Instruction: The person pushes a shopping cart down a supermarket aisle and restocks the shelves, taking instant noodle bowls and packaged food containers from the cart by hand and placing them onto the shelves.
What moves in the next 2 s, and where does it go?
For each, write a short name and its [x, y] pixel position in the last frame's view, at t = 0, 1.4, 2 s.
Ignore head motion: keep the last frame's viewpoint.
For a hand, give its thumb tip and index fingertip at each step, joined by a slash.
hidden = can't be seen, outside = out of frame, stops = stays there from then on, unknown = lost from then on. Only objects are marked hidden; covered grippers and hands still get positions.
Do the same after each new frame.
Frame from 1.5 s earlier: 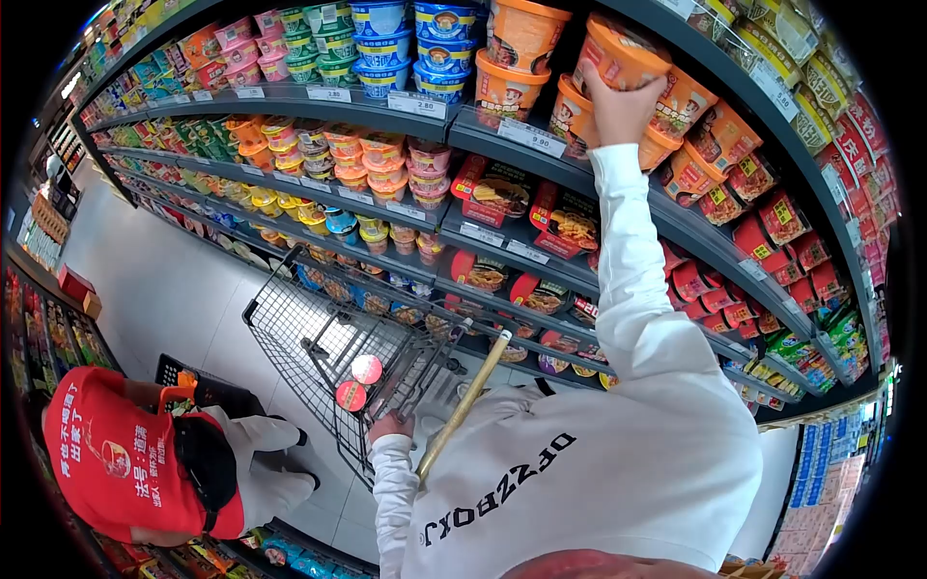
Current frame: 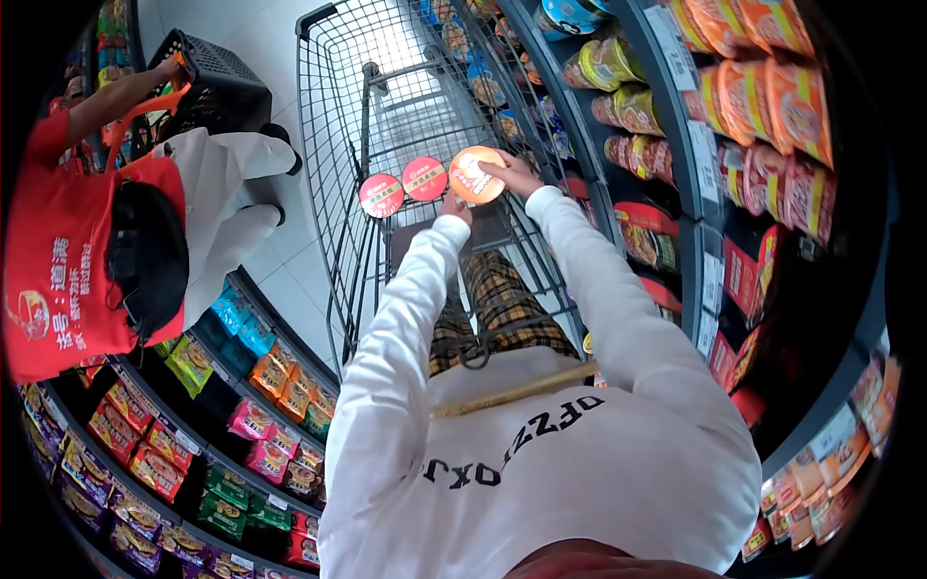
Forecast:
wire shopping cart: [413, 159] [420, 197] [406, 250]
left hand: [470, 210]/[458, 186] [437, 356]/[442, 347] [399, 389]/[393, 388]
right hand: [478, 162]/[479, 150] [486, 325]/[484, 315] [499, 364]/[496, 362]

